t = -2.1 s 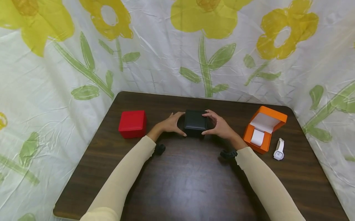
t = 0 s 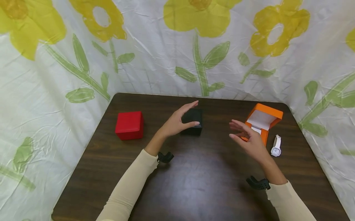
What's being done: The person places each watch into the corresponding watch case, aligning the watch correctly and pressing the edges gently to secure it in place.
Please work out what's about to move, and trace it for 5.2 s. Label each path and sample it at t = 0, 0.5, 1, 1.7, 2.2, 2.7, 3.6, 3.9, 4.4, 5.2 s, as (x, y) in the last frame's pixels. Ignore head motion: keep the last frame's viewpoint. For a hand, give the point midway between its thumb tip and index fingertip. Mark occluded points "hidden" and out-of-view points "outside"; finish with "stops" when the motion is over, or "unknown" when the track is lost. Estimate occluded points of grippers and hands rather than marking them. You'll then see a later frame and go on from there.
left hand: (196, 112) (220, 124) (235, 129) (247, 131) (250, 134) stops
right hand: (229, 128) (249, 137) (275, 142) (287, 152) (283, 152) (278, 151) (276, 151) (276, 152) (275, 153) (278, 149)

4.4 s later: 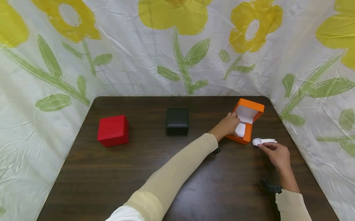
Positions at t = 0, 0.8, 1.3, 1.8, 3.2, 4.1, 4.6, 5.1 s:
white wristwatch: (261, 142) (262, 139) (270, 139) (271, 140) (228, 130) (183, 129) (177, 127) (174, 125)
white watch cushion: (240, 130) (241, 129) (241, 128) (240, 127) (208, 127) (188, 130) (184, 125) (182, 122)
left hand: (236, 131) (237, 130) (237, 129) (239, 127) (208, 126) (190, 128) (186, 124) (183, 121)
right hand: (259, 146) (262, 142) (273, 139) (275, 137) (235, 124) (200, 122) (195, 122) (193, 128)

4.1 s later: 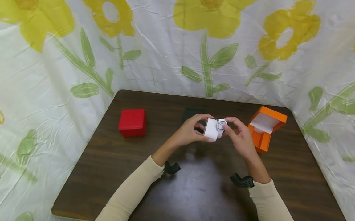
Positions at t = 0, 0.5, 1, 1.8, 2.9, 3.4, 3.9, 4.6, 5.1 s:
white wristwatch: (221, 126) (216, 124) (213, 122) (214, 122) (208, 124) (212, 127) (211, 129) (208, 129) (208, 129)
white watch cushion: (211, 130) (208, 125) (206, 122) (206, 122) (202, 124) (205, 127) (205, 129) stops
left hand: (210, 129) (206, 125) (204, 122) (203, 122) (199, 124) (201, 125) (199, 128) stops
right hand: (221, 124) (216, 123) (213, 129) (212, 128) (210, 130) (209, 129) (210, 131) (207, 131) (205, 131)

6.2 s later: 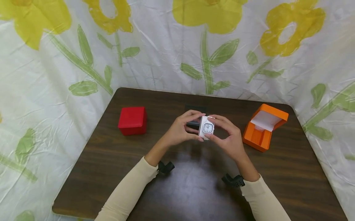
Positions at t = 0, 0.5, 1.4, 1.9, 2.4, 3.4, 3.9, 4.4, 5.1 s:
white wristwatch: (208, 128) (212, 128) (229, 128) (238, 130) (248, 129) (260, 130) (265, 131) (263, 132) (262, 132)
white watch cushion: (206, 128) (209, 128) (226, 128) (235, 130) (245, 130) (258, 131) (263, 133) stops
left hand: (202, 127) (205, 128) (222, 128) (230, 129) (240, 129) (253, 129) (258, 130) (257, 131) (256, 132)
right hand: (206, 129) (210, 132) (229, 131) (237, 133) (248, 133) (260, 133) (264, 133) (263, 135) (262, 135)

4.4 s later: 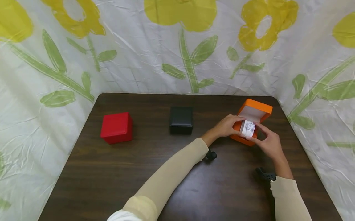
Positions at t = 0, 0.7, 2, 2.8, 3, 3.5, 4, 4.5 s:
left hand: (244, 127) (243, 128) (241, 127) (234, 129) stops
right hand: (249, 130) (249, 131) (249, 130) (270, 115) (272, 106) (267, 107) (266, 111) (264, 111)

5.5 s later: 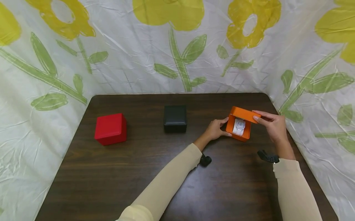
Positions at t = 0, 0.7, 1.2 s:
right hand: (253, 114) (250, 123) (246, 129)

